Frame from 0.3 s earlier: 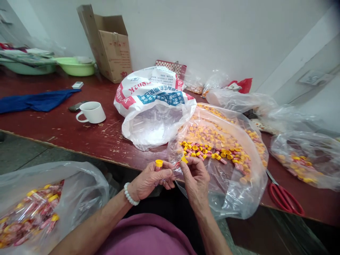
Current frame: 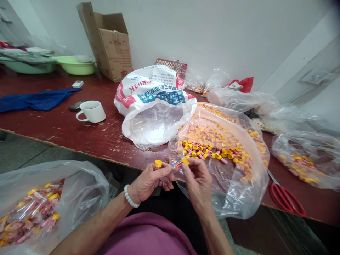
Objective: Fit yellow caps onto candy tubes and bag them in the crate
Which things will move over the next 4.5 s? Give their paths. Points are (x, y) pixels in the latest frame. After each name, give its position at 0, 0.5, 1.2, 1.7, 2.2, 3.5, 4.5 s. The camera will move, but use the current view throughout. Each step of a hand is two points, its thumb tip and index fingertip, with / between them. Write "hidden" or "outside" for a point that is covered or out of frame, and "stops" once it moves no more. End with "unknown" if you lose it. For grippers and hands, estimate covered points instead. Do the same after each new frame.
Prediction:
yellow-capped candy tube: (158, 166) (161, 167) (153, 165) (91, 171) (26, 185) hidden hidden
yellow-capped candy tube: (182, 164) (175, 169) (166, 169) (98, 186) hidden hidden hidden
clear plastic tube cover: (169, 172) (162, 183) (156, 182) hidden hidden hidden hidden
yellow-capped candy tube: hidden hidden hidden hidden hidden (205, 156) (154, 155)
left hand: (172, 167)/(174, 172) (173, 168)/(176, 176) (167, 165)/(171, 167) (104, 168)/(109, 164) (35, 178)/(27, 176) (171, 179)/(174, 174) (164, 155)/(162, 158)
right hand: (183, 165)/(185, 162) (165, 185)/(179, 164) (158, 189)/(172, 159) (145, 182)/(156, 153) (194, 160)/(197, 155) (202, 156)/(204, 157) (195, 165)/(195, 159)

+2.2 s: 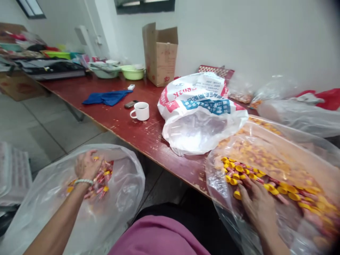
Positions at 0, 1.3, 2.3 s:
yellow-capped candy tube: hidden (255, 183) (195, 165)
left hand: (101, 155)/(97, 152) (214, 199)/(215, 193) (207, 169)/(203, 170)
right hand: (239, 184)/(241, 178) (252, 182)/(253, 184) (244, 192)/(243, 183)

